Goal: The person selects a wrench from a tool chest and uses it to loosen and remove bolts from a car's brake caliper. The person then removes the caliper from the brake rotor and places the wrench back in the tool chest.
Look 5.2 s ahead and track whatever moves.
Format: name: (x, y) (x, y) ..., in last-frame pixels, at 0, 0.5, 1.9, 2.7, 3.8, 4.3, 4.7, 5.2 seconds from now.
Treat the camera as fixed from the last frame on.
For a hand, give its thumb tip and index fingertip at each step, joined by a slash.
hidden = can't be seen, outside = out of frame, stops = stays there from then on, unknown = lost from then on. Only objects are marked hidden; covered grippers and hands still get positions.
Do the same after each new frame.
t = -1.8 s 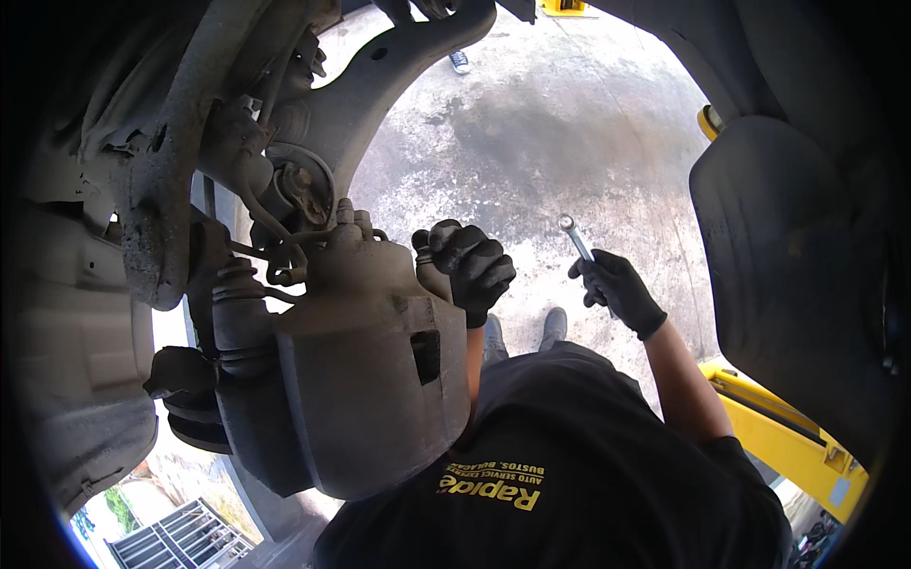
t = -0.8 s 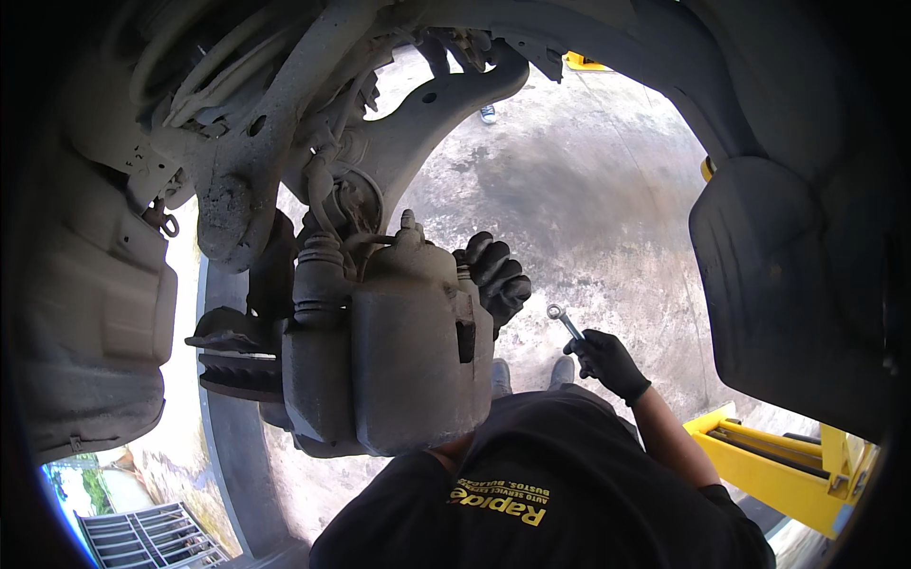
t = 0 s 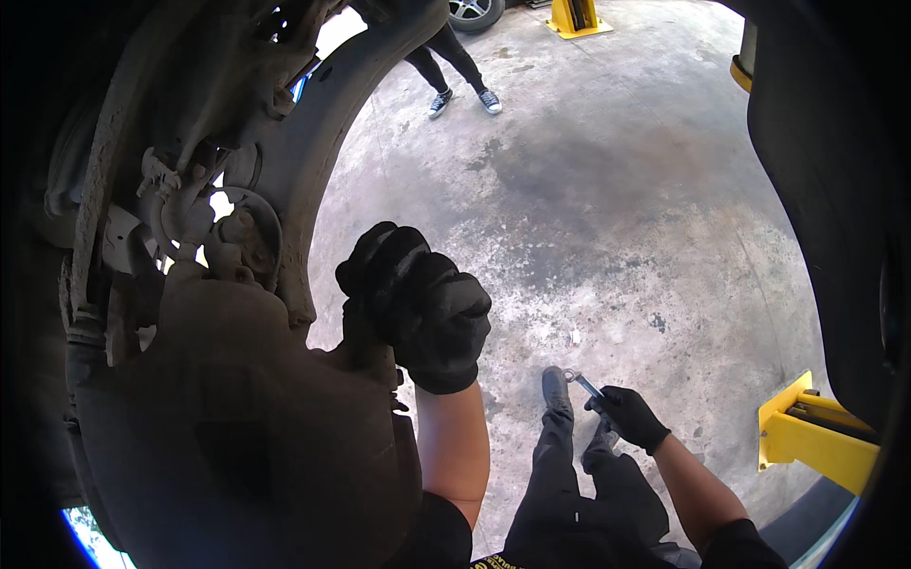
silver offset ring wrench: (596, 397) (603, 353) (590, 85) (461, 225) (478, 334) (473, 323) (494, 328) (483, 320)
caliper guide pin bolt: hidden hidden (360, 280) (360, 280) (369, 298) (377, 296) (372, 297) (367, 291)
left hand: (347, 280)/(351, 283) (342, 264)/(346, 279) (411, 259)/(432, 233) (413, 280)/(432, 246) (466, 313)/(503, 308) (436, 289)/(454, 295) (425, 284)/(456, 299) (431, 287)/(455, 281)
right hand: (595, 400)/(592, 409) (608, 361)/(597, 360) (417, 255)/(400, 223) (465, 249)/(463, 243) (376, 282)/(402, 301) (374, 281)/(391, 287) (371, 288)/(390, 294) (381, 279)/(389, 281)

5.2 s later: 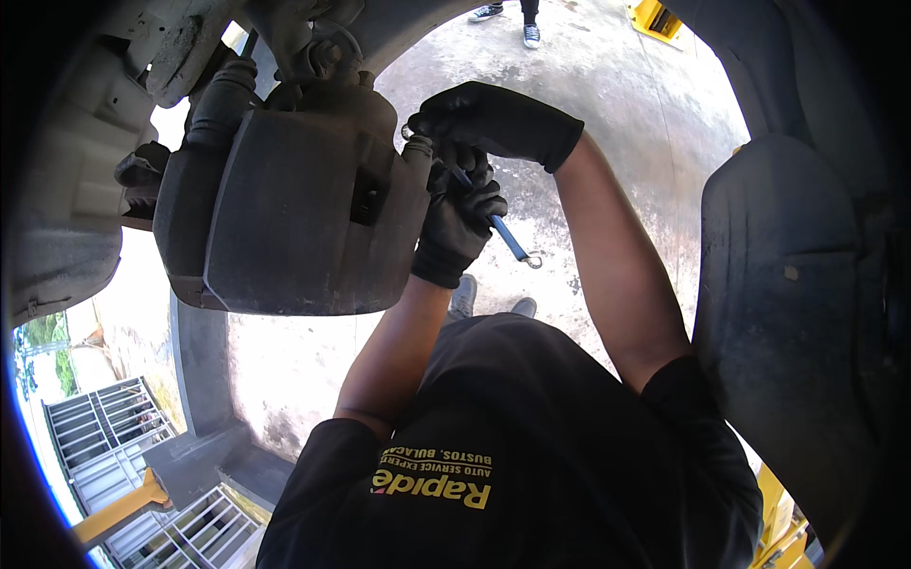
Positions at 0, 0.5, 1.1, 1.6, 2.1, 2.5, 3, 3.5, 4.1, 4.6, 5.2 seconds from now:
silver offset ring wrench: (474, 195) (486, 249) (288, 33) (330, 30) stops
left hand: (448, 155)/(469, 160) (516, 219)/(529, 218) (393, 19)/outside (417, 35)/outside (412, 36)/(401, 9) (423, 37)/(408, 16) (410, 50)/outside (410, 40)/(393, 20) (421, 42)/(413, 12) (419, 40)/(411, 11) (416, 48)/(417, 0)
right hand: (425, 133)/(422, 138) (439, 117)/(437, 133) (435, 121)/(423, 137) (440, 126)/(417, 135) (457, 123)/(423, 131) (460, 121)/(423, 127) (450, 125)/(415, 130) (455, 126)/(412, 131) (468, 129)/(427, 132) (446, 121)/(422, 128) (457, 117)/(428, 123)

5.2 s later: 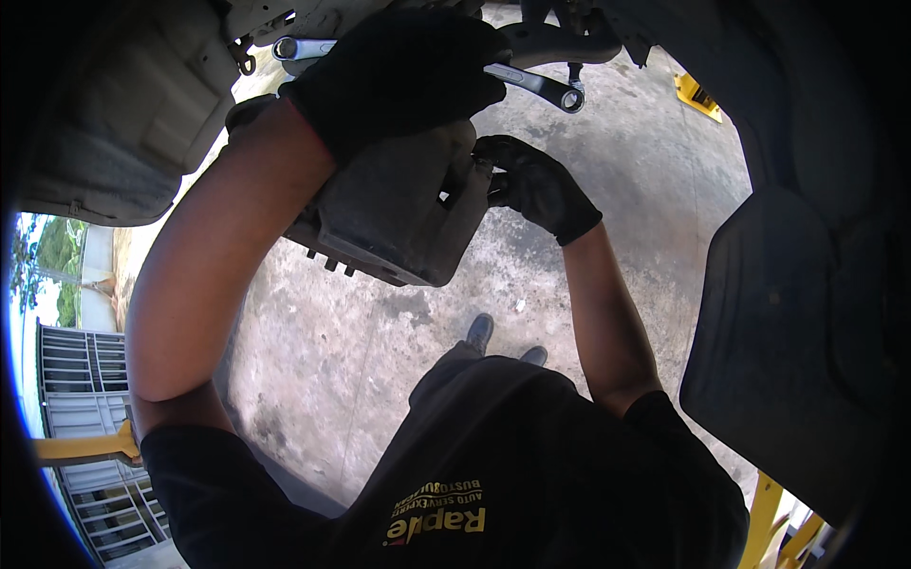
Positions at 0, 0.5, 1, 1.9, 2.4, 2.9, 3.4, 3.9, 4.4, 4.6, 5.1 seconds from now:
left hand: (492, 85)/(498, 48) (489, 79)/(486, 61) (493, 81)/(493, 55) (493, 81)/(484, 69) (486, 85)/(475, 74) (496, 81)/(487, 65) (490, 77)/(476, 65) (494, 75)/(480, 61) (491, 78)/(478, 67) (491, 78)/(477, 67) (490, 95)/(498, 54)

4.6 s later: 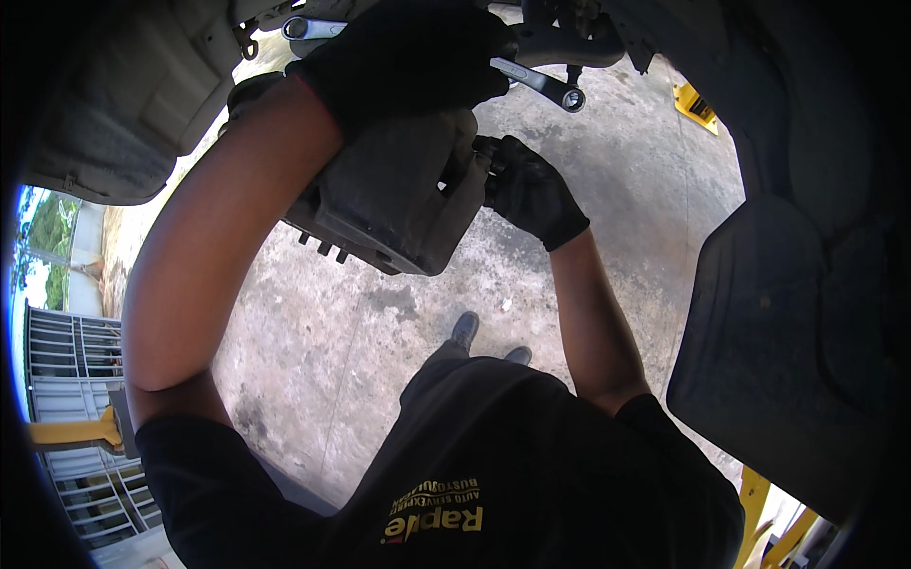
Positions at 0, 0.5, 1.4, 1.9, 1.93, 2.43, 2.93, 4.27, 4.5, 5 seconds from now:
silver offset ring wrench: (436, 47) (440, 53) (441, 62) (445, 58) (446, 57) (449, 55) (451, 55) (464, 25) (464, 21) (466, 36)
caliper guide pin bolt: (483, 155) (485, 156) (494, 148) (510, 143) (511, 146) (521, 179) (528, 174) (477, 205) (473, 198) hidden
left hand: (495, 73)/(482, 62) (492, 90)/(503, 51) (493, 99)/(513, 52) (495, 87)/(506, 47) (506, 83)/(517, 43) (505, 86)/(493, 67) (501, 83)/(496, 63) (460, 44)/(487, 36) (455, 43)/(486, 31) (490, 52)/(512, 35)
right hand: (513, 149)/(480, 142) (514, 150)/(484, 136) (522, 128)/(500, 121) (542, 119)/(527, 115) (543, 122)/(529, 118) (544, 168)/(532, 155) (557, 179)/(549, 160) (507, 159)/(492, 165) (506, 157)/(495, 164) (555, 213)/(546, 219)

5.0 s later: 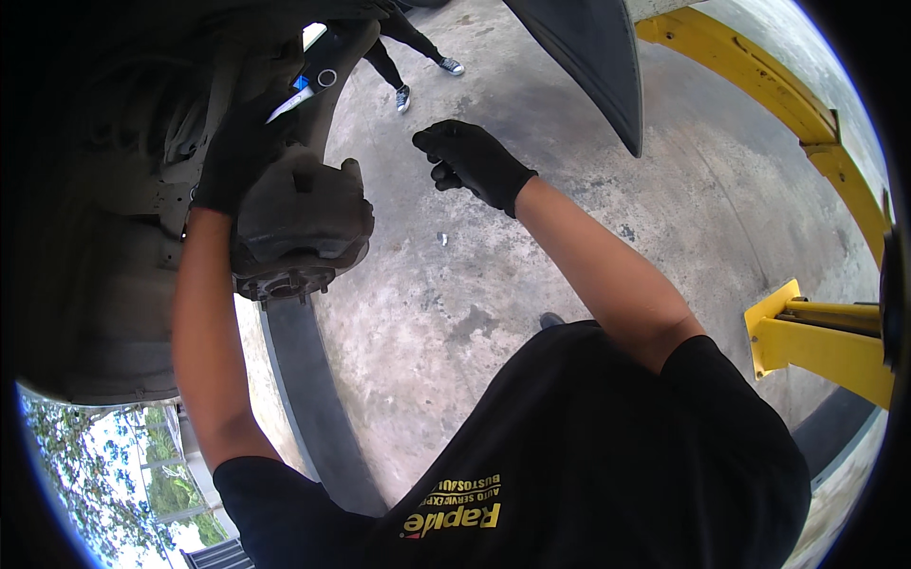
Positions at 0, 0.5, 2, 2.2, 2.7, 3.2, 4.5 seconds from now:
silver offset ring wrench: (268, 121) (178, 230) (525, 228) (519, 229) (526, 222) (526, 227) (454, 272)
caliper guide pin bolt: hidden hidden (857, 154) (860, 156) (851, 140) (872, 191) hidden
left hand: (284, 114)/(287, 94) (184, 206)/(189, 192) (544, 197)/(550, 202) (533, 198)/(541, 202) (542, 192)/(549, 195) (540, 196)/(548, 201) (412, 257)/(425, 236)
right hand: (418, 140)/(424, 150) (439, 203)/(444, 202) unknown

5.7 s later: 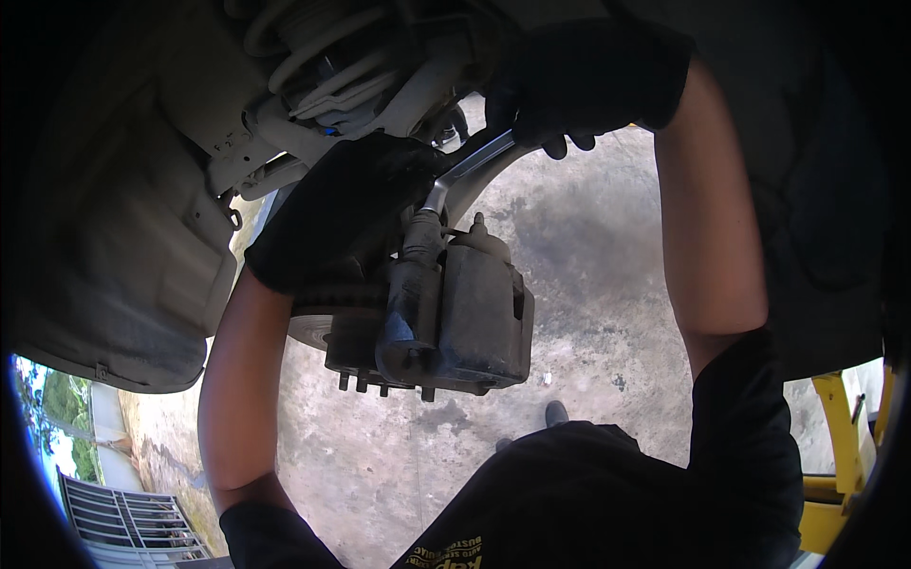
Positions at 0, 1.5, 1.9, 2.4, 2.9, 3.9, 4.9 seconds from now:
silver offset ring wrench: (501, 145) (535, 133) (532, 136) (464, 61) (516, 399) (524, 399) (488, 326)
gray brake caliper: (481, 310) (481, 310) (478, 310) (471, 324) (473, 330) (460, 335) (462, 302)
left hand: (422, 189)/(433, 165) (442, 184)/(446, 165) (457, 193)/(457, 171) (438, 117)/(431, 95) (461, 420)/(412, 402) (423, 400)/(400, 414) (434, 383)/(412, 368)
right hand: (516, 110)/(509, 124) (524, 50)/(539, 48) (521, 312)/(535, 247) (495, 268)/(499, 284) (504, 253)/(478, 246) (494, 271)/(484, 283) (527, 290)/(492, 269)

